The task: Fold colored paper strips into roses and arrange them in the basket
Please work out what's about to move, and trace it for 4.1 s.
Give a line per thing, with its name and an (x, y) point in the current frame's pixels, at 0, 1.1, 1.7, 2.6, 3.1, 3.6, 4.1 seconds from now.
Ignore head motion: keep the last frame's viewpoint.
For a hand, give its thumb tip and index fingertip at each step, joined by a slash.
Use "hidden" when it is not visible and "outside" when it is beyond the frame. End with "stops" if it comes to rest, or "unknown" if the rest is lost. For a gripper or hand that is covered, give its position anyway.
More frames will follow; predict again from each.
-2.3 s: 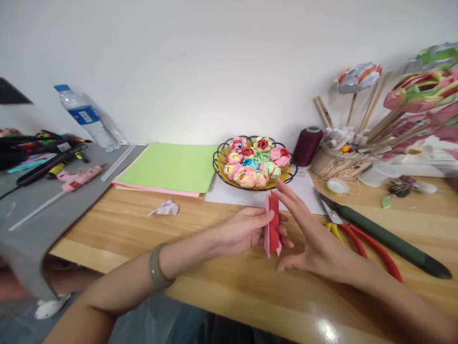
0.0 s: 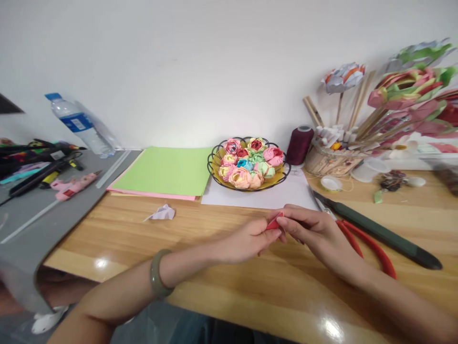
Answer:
stack of folded red and pink paper strips: (273, 226) (277, 222) (275, 237) (275, 236) (277, 235) (278, 249) (276, 216)
left hand: (289, 229)/(285, 239) (286, 223)/(282, 236) (284, 228)/(290, 244) (288, 225)/(291, 242) (286, 237)/(279, 250) (289, 238)/(284, 256) (269, 223)/(271, 205)
right hand: (276, 217)/(271, 232) (276, 214)/(282, 231) (283, 207)/(284, 221) (280, 208)/(277, 213) (291, 226)/(275, 212) (285, 224)/(288, 230) (284, 207)/(287, 216)

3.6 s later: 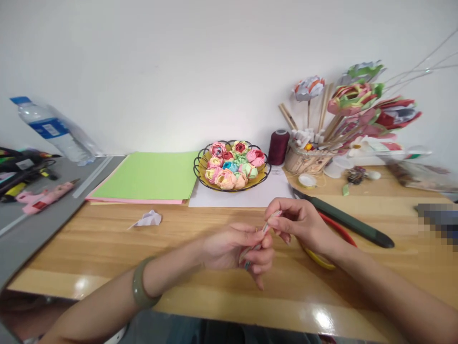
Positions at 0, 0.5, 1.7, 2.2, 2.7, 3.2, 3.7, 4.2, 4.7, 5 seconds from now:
stack of folded red and pink paper strips: (259, 241) (258, 211) (289, 230) (275, 226) (268, 218) (256, 207) stops
thin yellow thread: hidden hidden hidden hidden (374, 198) hidden hidden hidden (259, 215) (261, 213)
left hand: (267, 229)/(265, 247) (252, 219)/(254, 202) (287, 235)/(286, 246) (278, 231)/(275, 242) (273, 222)/(271, 231) (263, 209)/(268, 217) (258, 205)/(261, 221) (257, 201)/(257, 218) (256, 200)/(263, 205) (258, 201)/(267, 206)
right hand: (265, 217)/(269, 223) (264, 202)/(268, 210) (346, 205)/(343, 213) unknown

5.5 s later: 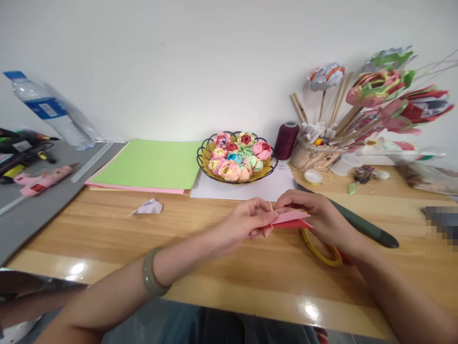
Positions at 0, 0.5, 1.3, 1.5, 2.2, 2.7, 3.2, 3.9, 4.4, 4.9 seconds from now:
stack of folded red and pink paper strips: (282, 220) (268, 210) (262, 213) (261, 212) (270, 231) (260, 230) (257, 236) stops
thin yellow thread: (271, 210) (269, 212) (266, 215) (264, 215) (254, 210) (250, 216) (249, 212) hidden hidden hidden
left hand: (283, 212)/(270, 217) (266, 203)/(260, 209) (263, 200)/(257, 207) (260, 200)/(254, 207) (268, 224)/(268, 225) (263, 231)/(263, 231) (259, 227)/(261, 228) (258, 229)/(260, 228) (253, 227)/(254, 229) (258, 230)/(255, 230)
right hand: (278, 210)/(278, 217) (274, 214)/(272, 216) (276, 217)/(268, 219) (275, 220)/(267, 221) (272, 219)/(271, 225) (271, 222)/(268, 231) (267, 223)/(265, 230) (263, 225)/(264, 233) (263, 228)/(265, 233) (264, 224)/(260, 227)

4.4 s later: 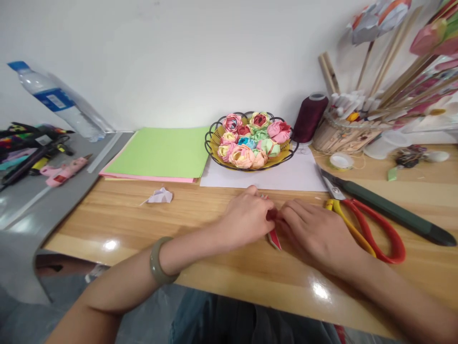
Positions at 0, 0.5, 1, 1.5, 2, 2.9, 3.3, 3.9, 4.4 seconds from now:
stack of folded red and pink paper strips: (273, 229) (270, 229) (270, 231) (272, 229) (266, 231) (264, 230) (264, 227) (264, 228) (269, 216)
thin yellow thread: hidden hidden hidden hidden (265, 207) (262, 210) (264, 216) hidden hidden
left hand: (268, 218)/(269, 220) (274, 222)/(270, 221) (274, 222)/(271, 222) (272, 220)/(268, 220) (266, 220)/(268, 219) (269, 214)/(266, 220) (263, 217)/(264, 213) (264, 230)/(264, 231) (256, 227)/(258, 227)
right hand: (281, 220)/(282, 225) (281, 216)/(277, 218) (280, 218)/(280, 226) (282, 227)/(282, 232) (281, 216)/(271, 217) (273, 216)/(267, 221) (273, 221)/(265, 221) (272, 224)/(267, 221) (279, 214)/(273, 215)

